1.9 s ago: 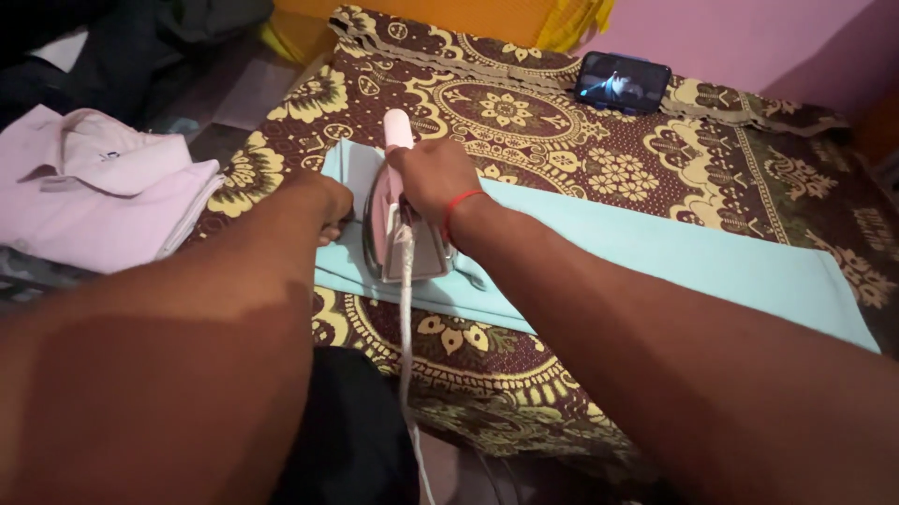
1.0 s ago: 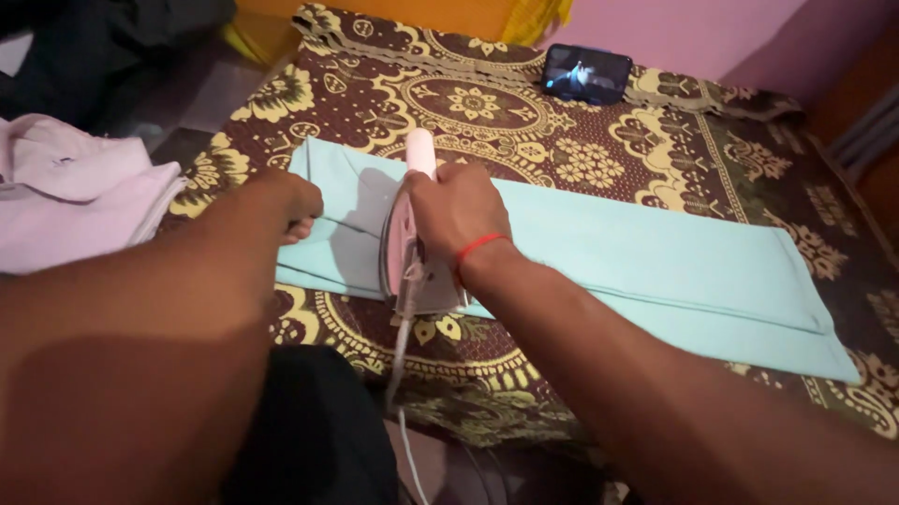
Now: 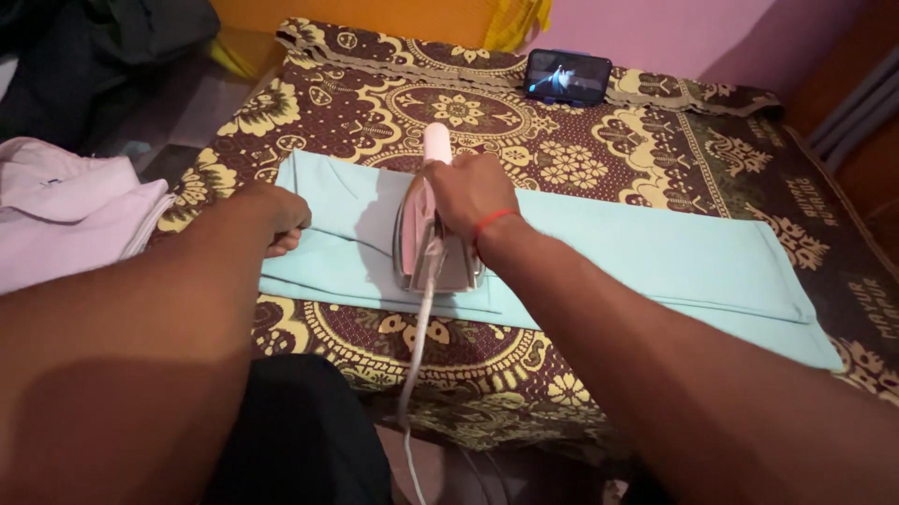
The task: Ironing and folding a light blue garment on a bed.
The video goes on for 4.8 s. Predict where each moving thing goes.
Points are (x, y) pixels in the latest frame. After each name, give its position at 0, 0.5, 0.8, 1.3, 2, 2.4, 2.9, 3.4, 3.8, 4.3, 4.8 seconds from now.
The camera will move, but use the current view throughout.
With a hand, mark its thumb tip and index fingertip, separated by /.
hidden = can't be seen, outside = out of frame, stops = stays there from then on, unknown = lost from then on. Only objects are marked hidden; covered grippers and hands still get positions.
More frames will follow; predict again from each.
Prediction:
pink and white clothes iron: (433, 224) (436, 235) (426, 228) (402, 208) (387, 208) (362, 195) (379, 201) (462, 242) (494, 258) (552, 255) (676, 271)
left hand: (304, 224)/(297, 231) (305, 225)/(299, 230) (305, 227)/(297, 231) (304, 225)/(296, 231) (287, 208)/(290, 222) (302, 224)/(293, 230) (303, 225)/(296, 232) (304, 227)/(293, 235) (301, 227)/(289, 236) (498, 238)/(473, 212) (507, 256)/(482, 214)
right hand: (433, 167)/(440, 198) (427, 180)/(429, 205) (414, 203)/(425, 174) (397, 183)/(386, 160) (382, 184)/(372, 162) (357, 167)/(364, 142) (364, 171)/(374, 149) (454, 202)/(478, 192) (491, 223)/(521, 207) (543, 218)/(574, 206) (673, 241)/(694, 244)

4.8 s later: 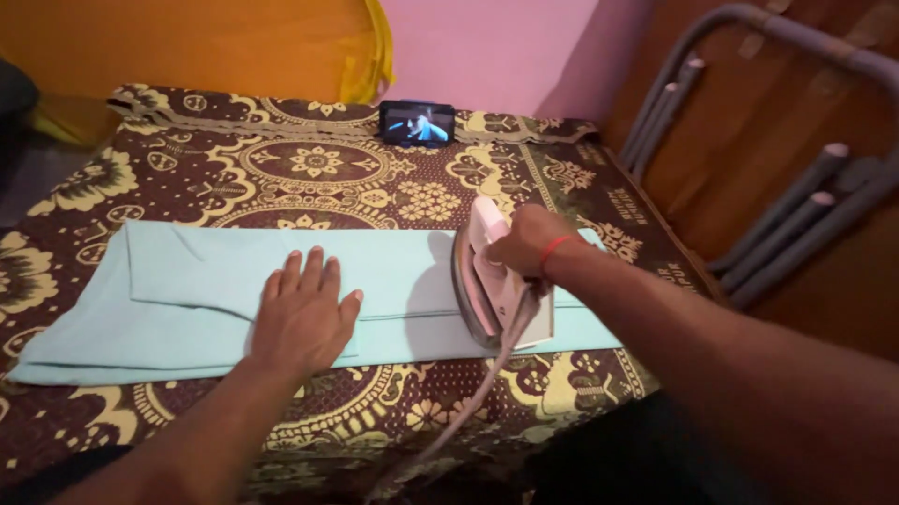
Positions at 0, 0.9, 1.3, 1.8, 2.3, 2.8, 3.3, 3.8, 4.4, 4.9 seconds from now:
pink and white clothes iron: (499, 281) (560, 275) (559, 264) (580, 271) (654, 270) (691, 280) (696, 268) stops
light blue garment: (358, 292) (358, 292) (358, 292) (358, 292) (358, 292) (358, 292) (358, 292) (358, 292) (329, 294) (323, 289)
left hand: (355, 294)/(328, 258) (435, 305)/(421, 267) (435, 306)/(421, 267) (436, 306)/(422, 266) (436, 306)/(424, 264) (436, 309)/(422, 268) (437, 308)/(421, 268) (433, 311)/(419, 269) (421, 285)/(413, 266) (446, 268)/(428, 276)
right hand: (492, 256)/(513, 254) (557, 251)/(576, 249) (555, 236)/(565, 235) (575, 243)/(594, 246) (646, 250)/(666, 246) (665, 206)/(664, 199) (604, 263)/(626, 250) (595, 278)/(625, 267) (496, 243)/(519, 244) (544, 270)/(548, 274)

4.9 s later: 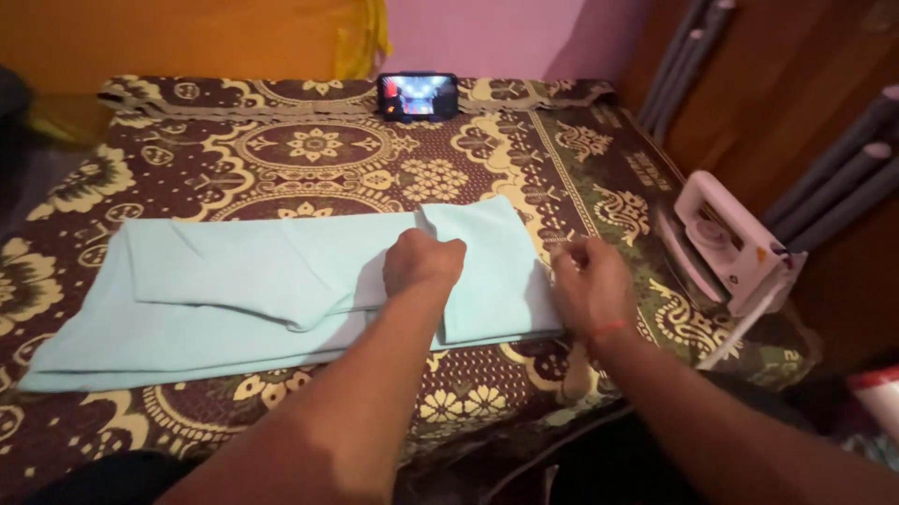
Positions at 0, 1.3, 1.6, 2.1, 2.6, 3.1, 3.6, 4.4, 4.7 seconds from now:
light blue garment: (323, 283) (311, 278) (308, 280) (303, 283) stops
left hand: (454, 253)/(436, 262) (386, 261)/(356, 231) (388, 263)/(357, 236) (372, 263)/(339, 234) (359, 258)/(326, 230) (377, 245)/(375, 218) (414, 270)/(399, 234) (412, 269)/(396, 234) (408, 271)/(381, 231)
right hand: (559, 252)/(563, 255) (550, 268)/(563, 280) (549, 271)/(563, 282) (546, 273)/(562, 281) (545, 273)/(562, 284) (510, 245)/(509, 238) (423, 250)/(447, 217) (463, 226)/(464, 208) (436, 249)/(459, 218)

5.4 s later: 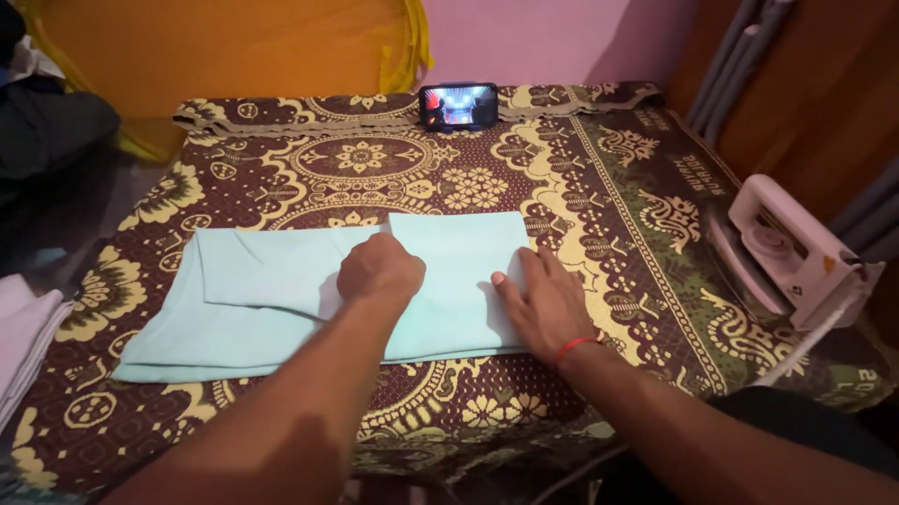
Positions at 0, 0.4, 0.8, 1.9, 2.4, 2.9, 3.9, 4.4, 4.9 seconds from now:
pink and white clothes iron: (784, 255) (784, 255) (784, 255) (784, 255) (784, 255) (784, 255) (664, 252) (516, 278) (521, 278)
left hand: (406, 264)/(392, 264) (387, 272)/(365, 270) (394, 271)/(366, 271) (419, 258)/(410, 230) (452, 283)/(430, 245) (445, 287)/(418, 248) (456, 307)/(436, 265) stops
right hand: (496, 277)/(525, 251) (474, 299)/(506, 261) (476, 290)/(509, 262) (489, 239)/(496, 217) (470, 252)/(495, 223) (515, 268)/(547, 246) (662, 223)/(664, 204) (510, 239)/(520, 201) (515, 240)/(524, 200)

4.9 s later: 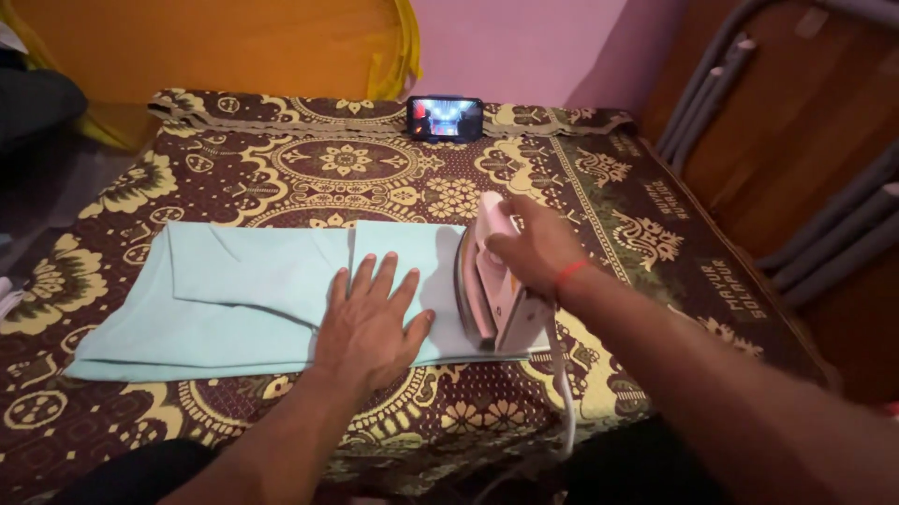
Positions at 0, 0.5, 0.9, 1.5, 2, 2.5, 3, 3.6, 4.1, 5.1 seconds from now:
pink and white clothes iron: (497, 283) (508, 309) (511, 281) (484, 278) (487, 311) (475, 285) (485, 298) (409, 277) (404, 272) (385, 331)
left hand: (427, 313)/(411, 269) (427, 312)/(411, 270) (427, 312)/(411, 267) (433, 311)/(416, 270) (434, 309)/(419, 268) (422, 309)/(416, 265) (423, 307)/(407, 258) (371, 340)/(362, 264) (354, 353)/(352, 275) (341, 342)/(326, 281)
right hand: (493, 246)/(503, 208) (505, 270)/(516, 237) (508, 244)/(521, 207) (478, 237)/(487, 200) (475, 270)/(481, 226) (463, 243)/(472, 205) (471, 254)/(479, 217) (397, 229)/(402, 198) (396, 227)/(397, 194) (380, 280)/(399, 236)

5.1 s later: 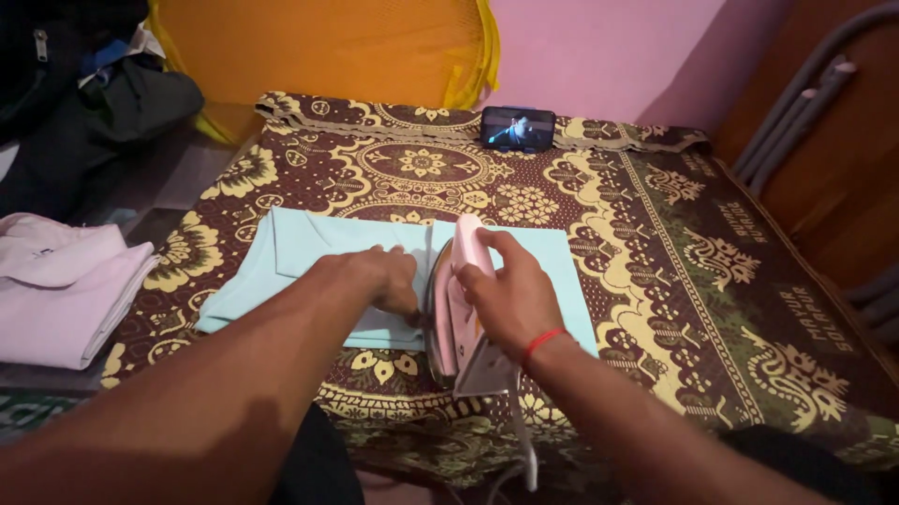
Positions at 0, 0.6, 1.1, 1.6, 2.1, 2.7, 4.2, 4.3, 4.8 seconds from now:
pink and white clothes iron: (468, 316) (463, 299) (461, 273) (465, 325) (461, 296) (494, 292) (549, 303) (551, 292) (583, 290)
left hand: (417, 325)/(405, 270) (398, 279)/(394, 277) (398, 273)/(395, 273) (396, 268)/(398, 265) (402, 269)/(400, 268) (440, 309)/(453, 273) (447, 361)/(449, 269) stops
right hand: (463, 271)/(480, 234) (461, 253)/(478, 222) (457, 225)/(466, 201) (463, 277)/(480, 240) (459, 249)/(474, 219) (492, 249)/(505, 214) (548, 260)/(561, 228) (551, 253)/(564, 222) (585, 249)/(597, 220)

